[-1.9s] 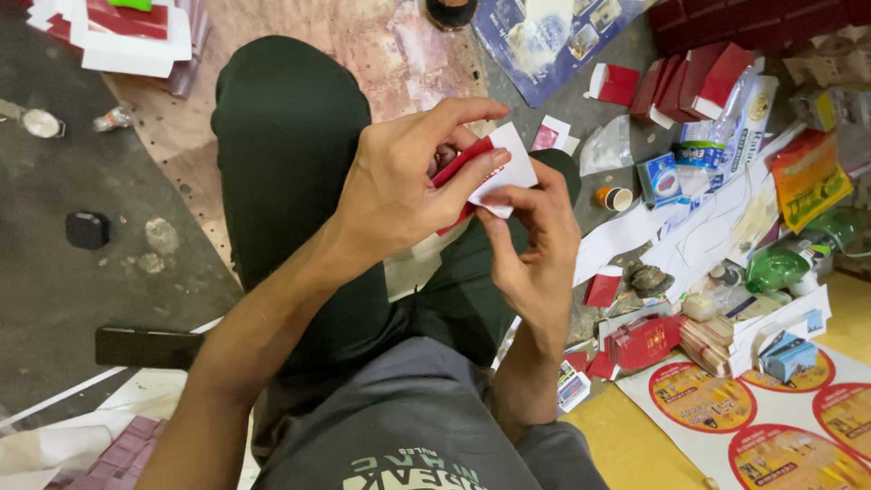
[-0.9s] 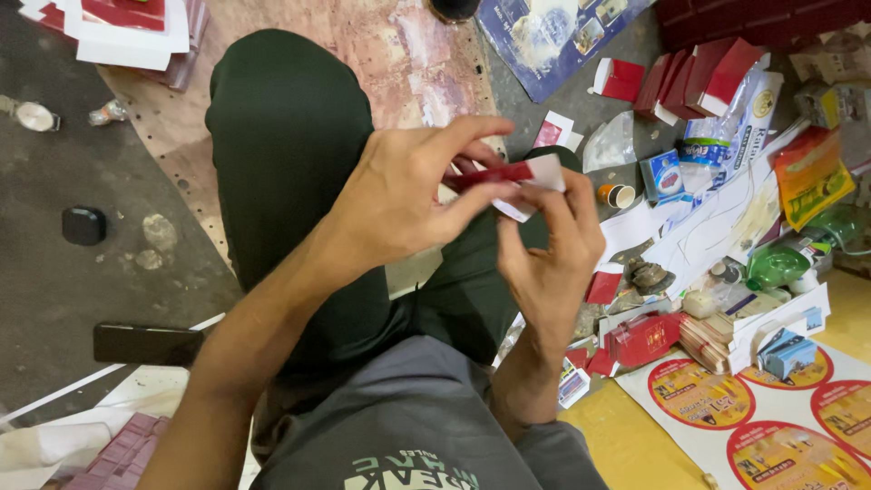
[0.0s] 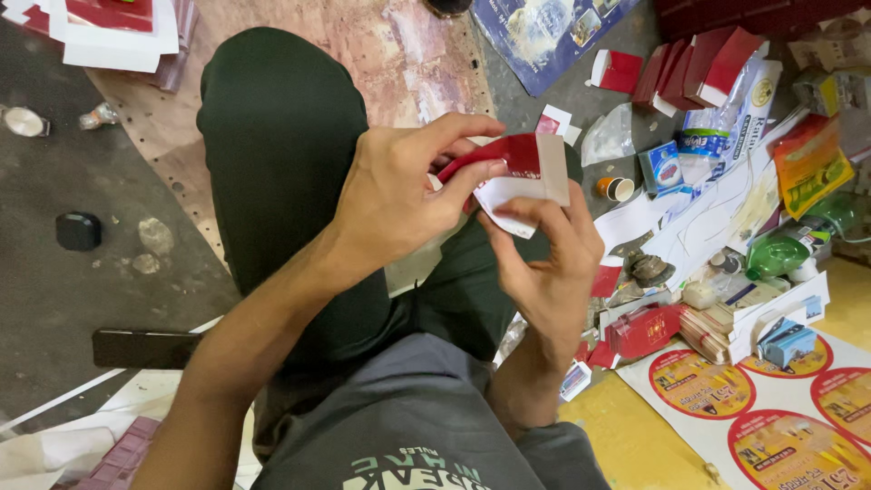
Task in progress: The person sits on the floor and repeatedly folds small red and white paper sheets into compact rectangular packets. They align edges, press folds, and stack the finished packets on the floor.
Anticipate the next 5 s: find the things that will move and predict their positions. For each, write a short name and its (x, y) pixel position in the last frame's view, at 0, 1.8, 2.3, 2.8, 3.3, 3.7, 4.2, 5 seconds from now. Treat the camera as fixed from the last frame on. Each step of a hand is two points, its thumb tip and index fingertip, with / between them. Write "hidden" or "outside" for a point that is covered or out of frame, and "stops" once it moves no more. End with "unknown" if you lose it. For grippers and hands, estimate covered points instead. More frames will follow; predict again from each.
red and white paper packet: (514, 177) hidden hidden hidden (602, 84) stops
red and white paper packet: (599, 355) (599, 355) (605, 361) (638, 360) (494, 193) (480, 201) (481, 213) (496, 236)
right hand: (487, 220)/(509, 204) (590, 361)/(607, 362) (616, 354)/(640, 371) (634, 350)/(682, 382) (488, 216)/(528, 181) (503, 219)/(516, 205) (506, 227)/(513, 215) (529, 257)/(539, 248)

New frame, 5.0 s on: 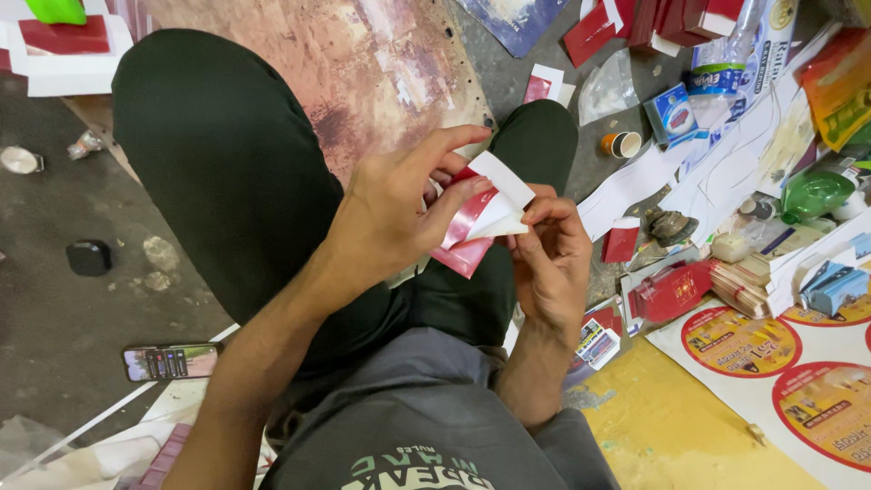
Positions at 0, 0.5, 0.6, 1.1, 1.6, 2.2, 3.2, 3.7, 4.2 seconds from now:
red and white paper packet: (480, 214) (480, 200) (474, 199) (478, 204) (471, 189) (459, 158) (472, 161) stops
left hand: (480, 186)/(482, 130) (479, 186)/(477, 133) (476, 178)/(473, 125) (476, 180)/(473, 130) (485, 209)/(491, 161) (450, 174)/(460, 149) (455, 183)/(462, 155) (457, 190)/(454, 156) (464, 192)/(456, 157)
right hand: (518, 231)/(529, 221) (485, 215)/(513, 200) (489, 216)/(519, 194) (515, 226)/(528, 198) (504, 216)/(519, 187) (482, 184)/(533, 150) (478, 176)/(526, 142) stops

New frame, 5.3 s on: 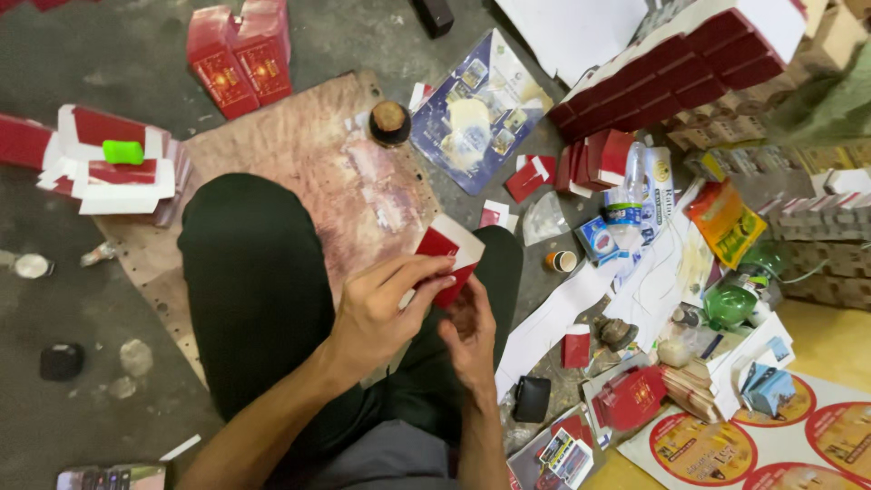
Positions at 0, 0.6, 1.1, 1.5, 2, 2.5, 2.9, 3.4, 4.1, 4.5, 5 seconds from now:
red and white paper packet: (446, 259) (448, 270) (432, 284) (436, 278) (438, 289) (448, 286) (458, 305) (583, 365) hidden hidden (568, 387)
left hand: (443, 280)/(443, 259) (444, 289)/(425, 219) (428, 269)/(414, 221) (437, 268)/(426, 230) (436, 276)/(432, 246) (438, 272)/(437, 240) (445, 293)/(437, 260) (415, 296)/(418, 286) (449, 314)/(410, 291) (434, 316)/(405, 283) (403, 297)/(399, 295)
right hand: (441, 317)/(461, 270) (444, 304)/(477, 269) (431, 319)/(462, 283) (443, 305)/(474, 273) (438, 304)/(476, 262) (455, 304)/(484, 271) (441, 316)/(464, 281) (570, 359)/(614, 363) (467, 323)/(470, 306) (451, 329)/(456, 317) (506, 309)/(510, 301)

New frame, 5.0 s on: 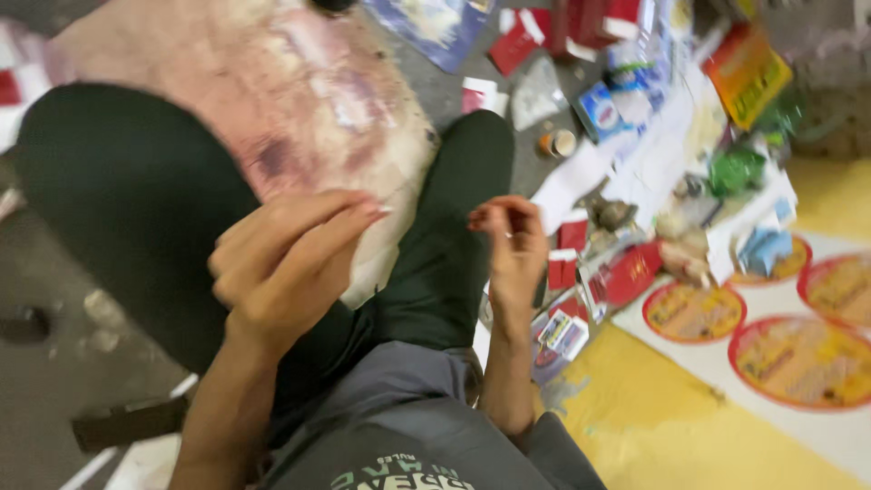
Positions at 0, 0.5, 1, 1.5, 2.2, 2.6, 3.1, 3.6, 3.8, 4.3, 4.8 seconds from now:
red and white paper packet: (514, 45) hidden hidden hidden (518, 40) (546, 81) (551, 117) (492, 63) stops
red and white paper packet: (535, 23) (535, 23) (535, 23) (535, 23) (535, 23) (535, 23) (535, 23) (535, 23) (515, 10) (469, 117) (408, 218)
left hand: (366, 214)/(356, 213) (320, 258)/(321, 244) (176, 289)/(169, 264) (165, 287)/(152, 273) (185, 256)/(165, 250) (167, 254)/(146, 235) (193, 248)/(179, 254) (220, 253)/(209, 263) (240, 249)/(236, 255) (257, 222)/(271, 218) (386, 268)/(357, 224)
right hand: (497, 206)/(502, 195) (476, 266)/(497, 261) (566, 271)/(590, 267) (570, 275)/(581, 275) (506, 31)/(550, 4) (535, 67)/(553, 51) (535, 109)/(561, 85) (530, 18)/outside (523, 9)/outside (474, 133)/(508, 95) (417, 228)/(458, 198)

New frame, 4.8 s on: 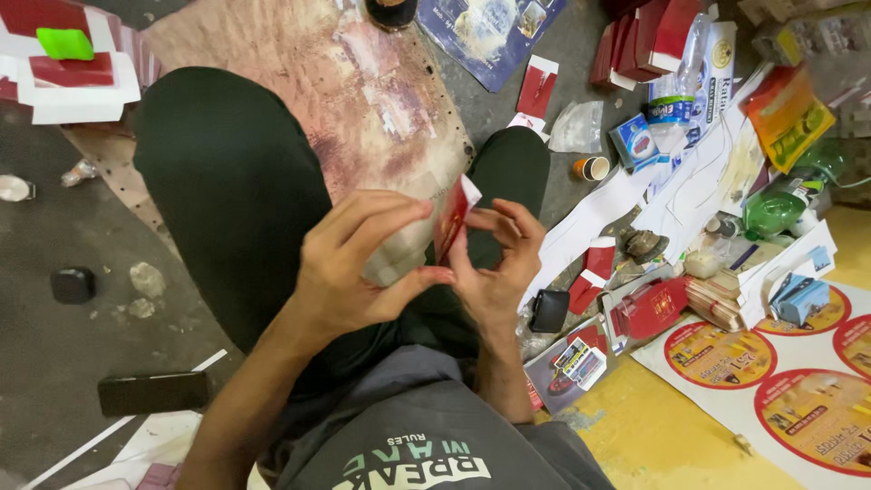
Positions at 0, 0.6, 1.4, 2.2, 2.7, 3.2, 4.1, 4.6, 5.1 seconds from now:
red and white paper packet: (456, 218) (444, 212) (428, 218) (425, 217) (422, 218) (420, 220) (396, 147) (411, 264) (436, 296)
left hand: (433, 262)/(416, 213) (410, 216)/(403, 185) (435, 250)/(428, 205) (434, 254)/(426, 204) (435, 255)/(427, 205) (422, 243)/(424, 223) (230, 261)/(192, 240) (365, 255)/(349, 214) (374, 268)/(345, 210)
right hand: (458, 232)/(502, 206) (467, 236)/(506, 215) (465, 237)/(467, 226) (464, 237)/(461, 223) (462, 238)/(461, 226) (458, 229)/(448, 221) (422, 171)/(434, 146) (447, 221)/(423, 218) (429, 236)/(421, 227)

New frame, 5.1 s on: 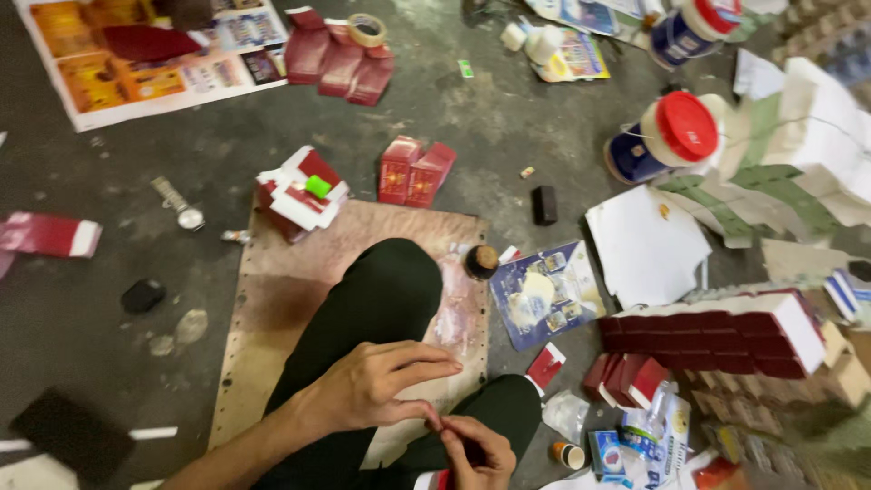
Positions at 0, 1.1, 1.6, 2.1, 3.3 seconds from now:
red and white paper packet: (434, 482) outside outside stops
small clear plastic bag: (565, 414) (565, 414) (565, 414) (595, 416) (531, 452)
left hand: (433, 417)/(451, 368) (320, 389)/(354, 360) (289, 409)/(278, 311) (273, 457)/(249, 366) (238, 418)/(254, 350)
right hand: (447, 429)/(448, 417) outside (539, 440)/(560, 434) (588, 430)/(593, 433) (482, 476)/(499, 447)

